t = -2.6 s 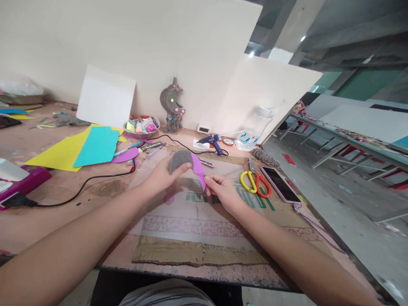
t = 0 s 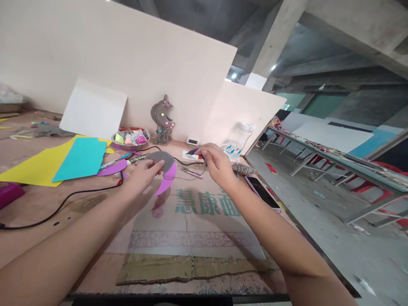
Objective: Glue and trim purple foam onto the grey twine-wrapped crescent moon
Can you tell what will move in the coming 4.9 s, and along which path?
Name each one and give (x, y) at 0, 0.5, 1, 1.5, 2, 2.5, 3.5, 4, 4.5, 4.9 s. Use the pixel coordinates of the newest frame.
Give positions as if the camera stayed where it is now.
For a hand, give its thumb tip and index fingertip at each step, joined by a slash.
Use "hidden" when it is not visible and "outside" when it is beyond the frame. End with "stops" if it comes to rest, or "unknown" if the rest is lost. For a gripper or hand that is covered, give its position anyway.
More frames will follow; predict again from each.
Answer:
ball of grey twine: (242, 170) (242, 170) (240, 168) (239, 166) (247, 159) (240, 150) (231, 162) (229, 165) (228, 164) (222, 165)
right hand: (205, 152)/(196, 157) (197, 142)/(185, 148) (223, 167)/(204, 149) (241, 171)/(241, 163) (251, 156)/(251, 155) (241, 151)/(240, 150) (224, 166)/(224, 167) (234, 153)/(235, 152) (246, 139)/(243, 137) (223, 162)/(224, 166)

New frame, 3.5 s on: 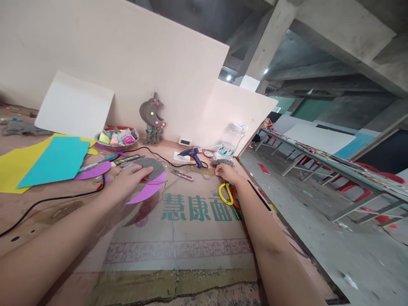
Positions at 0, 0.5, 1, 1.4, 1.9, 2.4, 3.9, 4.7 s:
purple foam crescent partly wrapped in grey twine: (158, 174) (157, 174) (158, 171) (159, 170) (158, 168) (156, 164) (153, 163) (154, 167)
ball of grey twine: (222, 163) (220, 166) (218, 166) stops
blue hot glue gun: (191, 153) (191, 153) (191, 153) (191, 153) (191, 153) (191, 153) (193, 154) (189, 181)
right hand: (216, 168)/(216, 169) (226, 154)/(226, 153) (235, 139)/(233, 137) (213, 164)/(214, 168) (207, 158)/(210, 165) (168, 184)/(163, 174) (194, 159)/(199, 156) (182, 186)/(178, 189)

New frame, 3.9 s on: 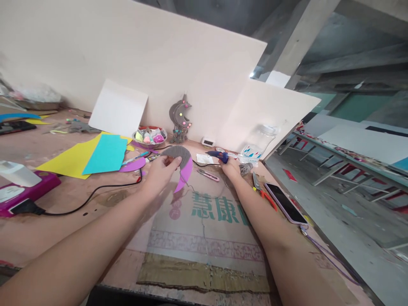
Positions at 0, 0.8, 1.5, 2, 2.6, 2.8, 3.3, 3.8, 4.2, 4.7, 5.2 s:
purple foam crescent partly wrapped in grey twine: (187, 162) (187, 167) (187, 172) (186, 174) (190, 171) stops
blue hot glue gun: (218, 156) (219, 182) (215, 187) (213, 191) stops
left hand: (183, 157)/(179, 165) (182, 164)/(179, 170) (185, 164)/(181, 170) stops
right hand: (219, 160)/(224, 158) (213, 187)/(208, 189) (209, 191)/(205, 191) (208, 196)/(206, 196) (208, 194)/(208, 197) (208, 194)/(211, 198) stops

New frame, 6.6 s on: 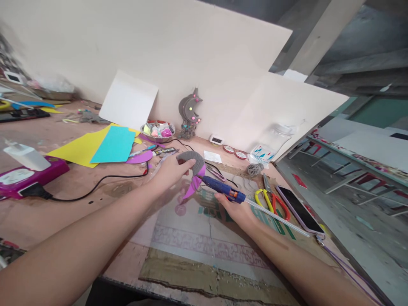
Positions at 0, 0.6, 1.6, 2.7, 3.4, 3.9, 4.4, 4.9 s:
blue hot glue gun: (222, 189) (222, 189) (226, 184) (222, 188) (226, 183) (228, 183) stops
right hand: (215, 193)/(218, 194) (214, 193)/(218, 195) (219, 187)/(217, 183) (214, 193)/(217, 193) (219, 187)/(218, 185) (222, 185)/(221, 186) (223, 184)/(223, 189) (223, 183)/(223, 190)

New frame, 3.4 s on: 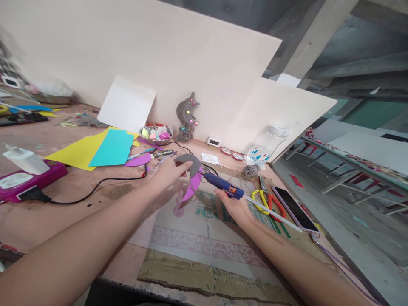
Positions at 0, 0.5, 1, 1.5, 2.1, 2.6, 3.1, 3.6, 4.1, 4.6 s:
blue hot glue gun: (222, 184) (224, 184) (225, 182) (226, 181) (228, 184) (227, 182) (226, 181) (241, 167) (223, 147) (223, 149)
right hand: (216, 188)/(215, 186) (218, 186)/(218, 188) (220, 185)/(220, 190) (220, 184)/(220, 191) (222, 187)/(224, 202) unknown

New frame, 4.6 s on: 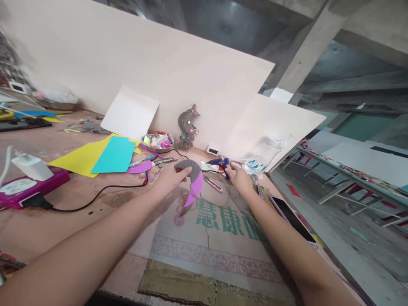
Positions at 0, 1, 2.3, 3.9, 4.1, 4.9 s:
purple foam crescent partly wrapped in grey twine: (197, 176) (199, 183) (198, 183) (201, 193) (200, 189) (206, 191)
left hand: (192, 168)/(189, 171) (195, 174)/(189, 180) (195, 176)/(190, 181) (198, 183)/(197, 188) (197, 179)/(195, 183) (205, 187)/(198, 193)

